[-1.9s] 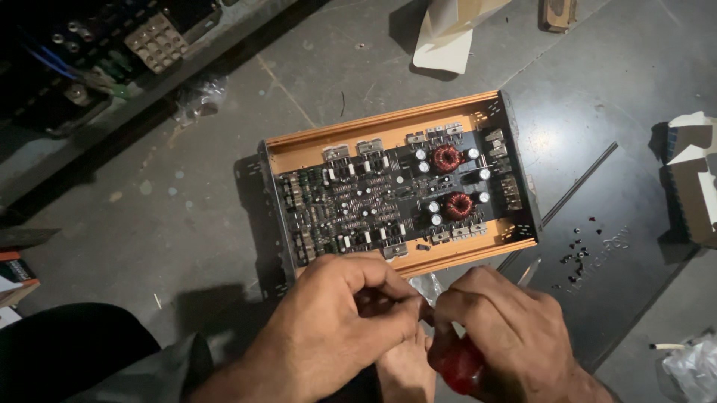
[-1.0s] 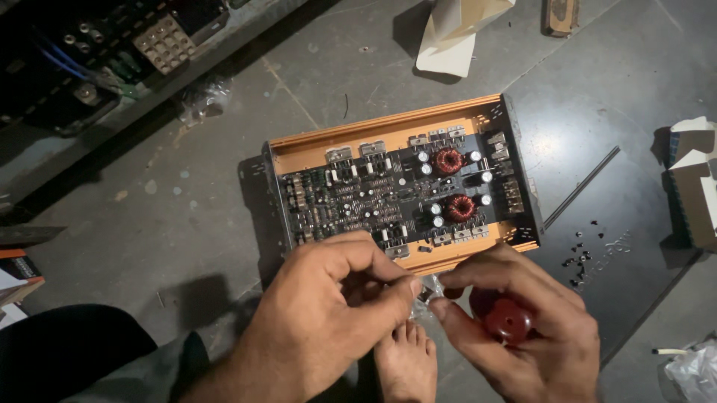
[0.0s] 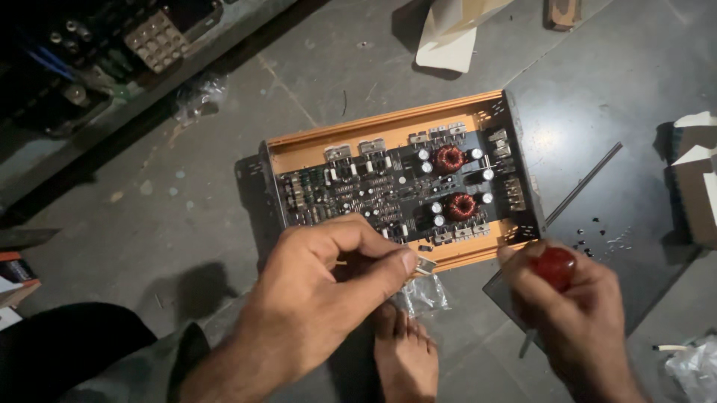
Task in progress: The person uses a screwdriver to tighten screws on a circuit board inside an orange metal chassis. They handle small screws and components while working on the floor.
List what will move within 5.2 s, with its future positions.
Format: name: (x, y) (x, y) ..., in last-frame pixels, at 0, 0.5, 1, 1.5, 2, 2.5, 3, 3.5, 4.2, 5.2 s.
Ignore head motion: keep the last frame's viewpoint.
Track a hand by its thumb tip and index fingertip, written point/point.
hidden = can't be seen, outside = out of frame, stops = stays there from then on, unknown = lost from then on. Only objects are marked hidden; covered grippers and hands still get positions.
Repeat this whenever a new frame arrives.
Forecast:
red-handled screwdriver: (550, 271) (523, 321) (531, 320) (549, 315) (529, 324) (521, 326) (512, 326) (514, 328) (562, 306) (560, 327)
small metal clamp plate with screw: (423, 265) (437, 278) (449, 274) (465, 267) (454, 280) (451, 286) (448, 288) (442, 287) (433, 257) (421, 269)
left hand: (406, 265)/(408, 275) (416, 273)/(424, 290) (395, 266)/(427, 269) (399, 254)/(422, 241) (427, 278)/(443, 276) (428, 278)/(444, 280) (427, 287)/(444, 281) (427, 292)/(438, 275) (417, 261)/(425, 260) (403, 269)/(412, 271)
right hand: (506, 263)/(508, 261) (444, 303)/(458, 268) (460, 298)/(472, 265) (478, 290)/(493, 261) (460, 301)/(474, 268) (453, 303)/(467, 270) (448, 305)/(460, 271) (449, 306)/(459, 276) (574, 261)/(550, 293) outside/(688, 377)

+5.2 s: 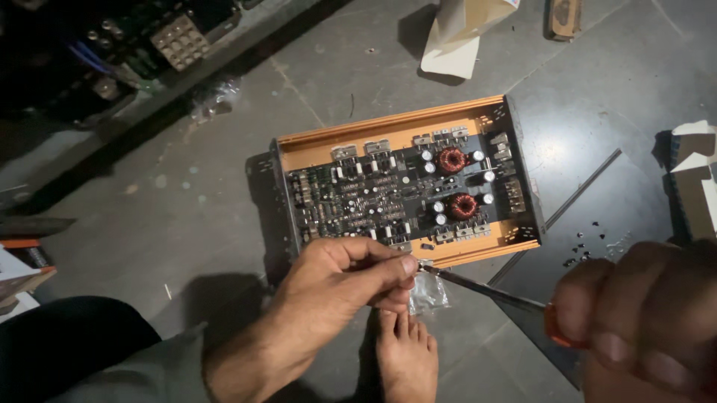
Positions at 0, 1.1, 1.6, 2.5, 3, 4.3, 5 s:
red-handled screwdriver: (557, 322) (492, 319) (508, 328) (522, 176) (511, 127) (492, 50) (537, 57)
small metal clamp plate with screw: (422, 266) (408, 263) (383, 244) (439, 140) hidden (445, 131) (442, 129)
left hand: (405, 265)/(414, 268) (391, 275)/(399, 268) (368, 248)/(378, 243) (438, 141)/(434, 144) (442, 136)/(439, 148) (447, 134)/(434, 126) (445, 131)/(435, 134)
right hand: (709, 354)/(681, 372) (587, 384)/(603, 394) (500, 289)/(497, 307) (513, 192)/(546, 172) (507, 140)/(518, 110) (498, 57)/(491, 20) (538, 67)/(551, 22)

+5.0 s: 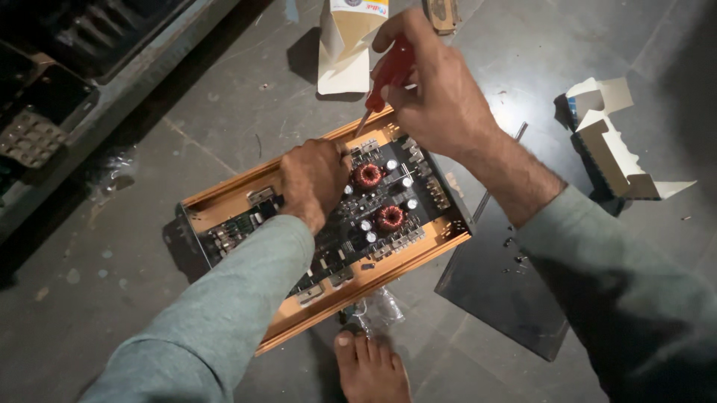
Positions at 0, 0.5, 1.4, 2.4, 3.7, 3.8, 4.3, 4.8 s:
red-handled screwdriver: (388, 76) (389, 74) (379, 81) (376, 75) (389, 93) (388, 99) (380, 95) (380, 94)
right hand: (394, 84)/(385, 44) (391, 86)/(382, 44) (385, 90)/(371, 44) (372, 92)/(370, 32) (370, 108)/(378, 27) (369, 112)/(374, 32) (364, 113)/(360, 42) (368, 112)/(367, 20)

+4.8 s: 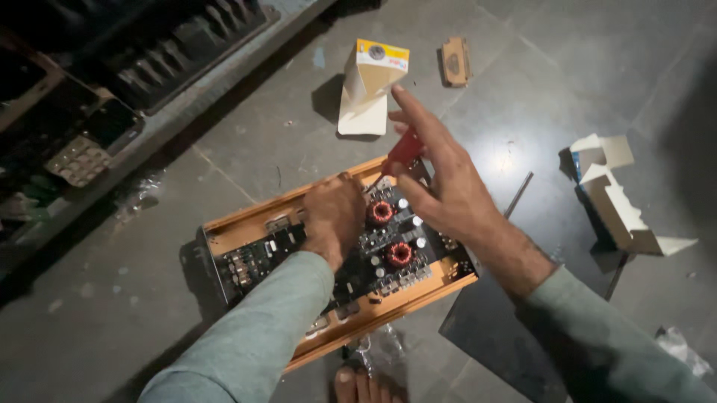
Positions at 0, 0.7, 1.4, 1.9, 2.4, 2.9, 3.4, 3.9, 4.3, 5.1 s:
red-handled screwdriver: (403, 151) (385, 153) (384, 160) (388, 157) (375, 158) (381, 161) (390, 153) (389, 152) (393, 161) (388, 170)
right hand: (390, 164)/(398, 89) (379, 168)/(369, 99) (374, 175)/(370, 106) (377, 172)/(376, 105) (365, 180)/(360, 110) (375, 175)/(365, 109) (374, 166)/(388, 131) (392, 158)/(393, 137) (384, 167)/(403, 149) (396, 183)/(406, 172)

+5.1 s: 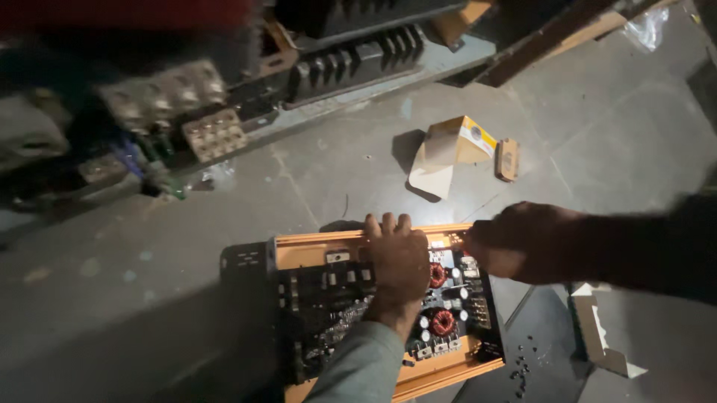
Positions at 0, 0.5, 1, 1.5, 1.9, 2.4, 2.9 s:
red-handled screwdriver: (467, 243) (465, 236) (474, 237) (472, 232) (469, 228) (471, 230) (481, 230)
left hand: (418, 244)/(412, 244) (422, 229)/(418, 233) (424, 235)/(420, 241) (424, 244)/(422, 237) (426, 229)/(423, 235) (433, 225)/(428, 235) (435, 238)/(429, 242)
right hand: (476, 258)/(480, 250) (470, 247)/(463, 234) (499, 243)/(468, 230) (479, 240)/(480, 234) (471, 233)/(484, 233) (504, 238)/(493, 224) (477, 233)/(496, 226)

